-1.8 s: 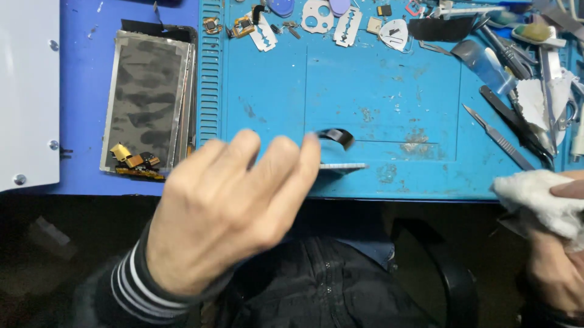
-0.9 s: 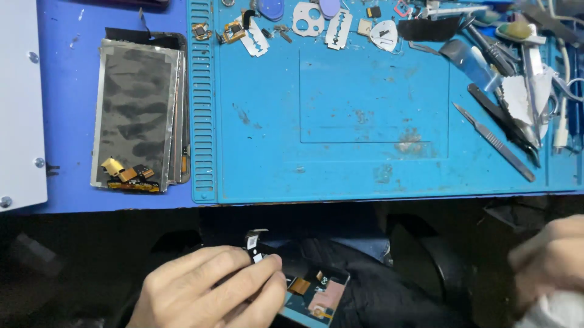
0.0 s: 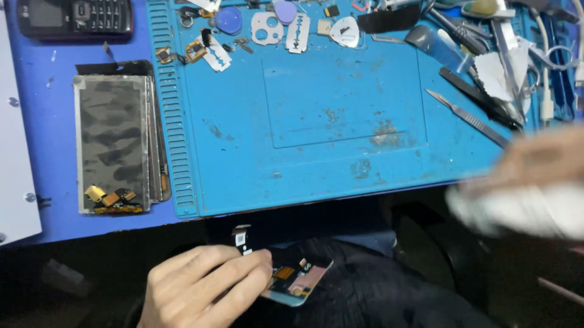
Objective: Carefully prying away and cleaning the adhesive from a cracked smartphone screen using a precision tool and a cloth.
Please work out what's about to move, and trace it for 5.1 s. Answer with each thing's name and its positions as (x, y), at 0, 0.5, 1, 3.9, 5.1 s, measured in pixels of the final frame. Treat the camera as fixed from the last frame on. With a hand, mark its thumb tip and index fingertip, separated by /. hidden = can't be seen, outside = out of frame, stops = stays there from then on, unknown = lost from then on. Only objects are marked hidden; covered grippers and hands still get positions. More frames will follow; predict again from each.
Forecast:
cracked black smartphone screen: (270, 275) (285, 274) (269, 270) (295, 143) (283, 134)
white cleaning cloth: (520, 211) (455, 152) (558, 307) (503, 48) (503, 48)
metal scalpel: (473, 121) (473, 121) (473, 121) (473, 121) (419, 108)
left hand: (267, 276)/(266, 272) (277, 275)/(277, 271) (264, 272)/(262, 267) (348, 106)/(312, 67) (330, 157)/(299, 99)
right hand: (494, 211)/(492, 209) (510, 171)/(441, 146) (531, 260)/(495, 268) (499, 126)/(503, 85) (431, 118)/(424, 92)

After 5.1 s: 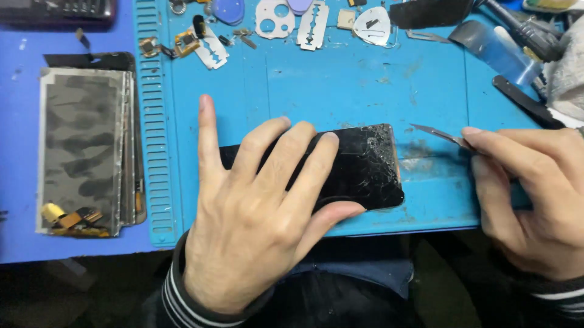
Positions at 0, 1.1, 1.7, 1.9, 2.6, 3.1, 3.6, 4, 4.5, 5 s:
cracked black smartphone screen: (312, 173) (305, 178) (305, 173) (308, 180) (309, 188) (315, 194) stops
metal scalpel: (467, 145) (463, 158) (465, 156) (466, 157) (469, 156) (481, 141) (471, 148) (454, 159) (443, 161) (429, 156)
left hand: (363, 204)/(334, 136) (345, 170)/(317, 178) (348, 189)/(332, 153) (351, 195)/(334, 155) (354, 211)/(325, 189) (343, 291)/(362, 311) (387, 301)/(396, 321) (364, 224)/(368, 196) (360, 205)/(363, 200) (360, 208)/(364, 199)
right hand: (480, 158)/(477, 131) (472, 178)/(474, 143) (475, 180)/(474, 144) (478, 180)/(474, 146) (479, 174)/(474, 144) (499, 153)/(492, 130) (489, 167)/(478, 139) (471, 177)/(461, 153) (468, 180)/(447, 151) (465, 190)/(432, 156)

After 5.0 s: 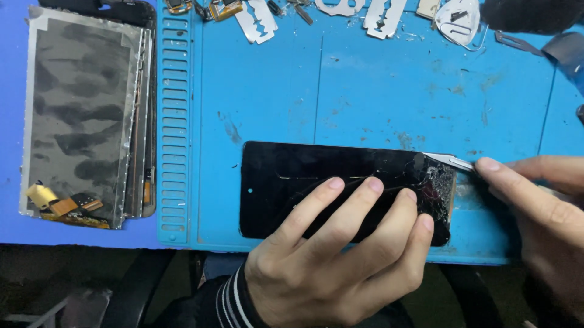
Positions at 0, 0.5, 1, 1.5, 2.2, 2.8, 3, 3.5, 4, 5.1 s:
metal scalpel: (476, 169) (481, 160) (478, 171) (470, 171) (425, 156) (439, 151) (446, 155) (458, 169) (505, 191) (477, 209)
left hand: (413, 224)/(427, 219) (415, 222)/(425, 219) (417, 223)/(426, 221) (411, 226)/(430, 230) (416, 229)/(419, 217) (422, 256)/(453, 245) (427, 258)/(457, 246) (416, 262)/(450, 251) (412, 261)/(429, 268) (400, 250)/(401, 262)
right hand: (509, 213)/(484, 172) (506, 193)/(488, 160) (510, 216)/(484, 170) (485, 203)/(484, 175) (452, 189)/(430, 163) (461, 194)/(449, 158) (462, 197)/(453, 164) (476, 199)/(468, 177) (513, 211)/(526, 194) (500, 239)/(482, 208)

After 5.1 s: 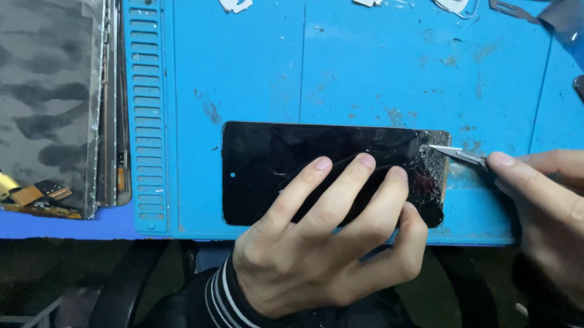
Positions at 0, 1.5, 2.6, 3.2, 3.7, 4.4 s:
metal scalpel: (487, 163) (488, 161) (476, 154) (483, 154) (481, 152) (472, 150)
left hand: (407, 198)/(410, 207) (403, 190)/(402, 206) (394, 197)/(384, 221) (397, 198)/(384, 217) (395, 198)/(383, 215) (391, 199)/(382, 216)
right hand: (512, 193)/(494, 160) (507, 183)/(497, 160) (506, 193)/(481, 154) (504, 185)/(490, 156) (497, 186)/(489, 150) (494, 177)/(479, 149)

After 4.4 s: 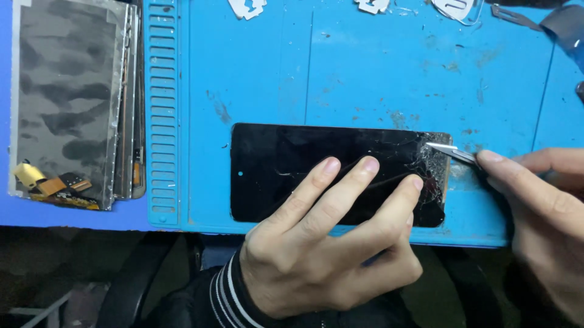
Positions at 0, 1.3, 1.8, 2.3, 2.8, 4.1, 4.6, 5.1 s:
metal scalpel: (478, 162) (487, 162) (482, 159) (473, 161) (475, 160) (480, 172) (456, 178) (437, 163)
left hand: (400, 208)/(391, 224) (401, 212)/(387, 231) (402, 215)/(388, 234) (400, 215)/(391, 227) (400, 213)/(396, 225) (403, 216)/(390, 235) (423, 244)/(420, 240) (443, 191)/(435, 202)
right hand: (500, 190)/(485, 162) (508, 194)/(496, 161) (506, 190)/(492, 157) (495, 201)/(479, 165) (498, 192)/(485, 162) (505, 195)/(493, 177) (471, 180)/(453, 166) (445, 170)/(449, 187)

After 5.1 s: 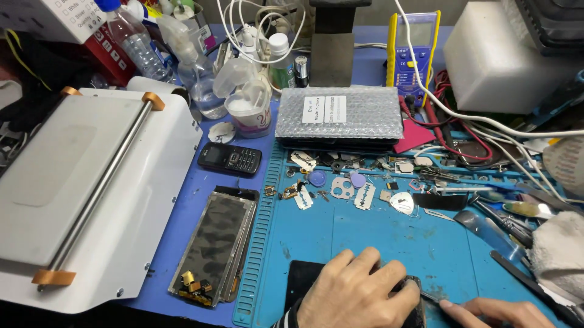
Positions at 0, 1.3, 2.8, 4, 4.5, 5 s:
metal scalpel: (441, 303) (472, 296) (464, 304) (452, 327) outside outside
left hand: (398, 283)/(395, 290) (363, 305)/(363, 297) (370, 313)/(371, 303) outside/(378, 299) outside/(375, 295) (377, 312)/(371, 309)
right hand: (449, 310)/outside (479, 310)/(464, 286) (445, 298)/(440, 282) outside/(448, 318) outside outside

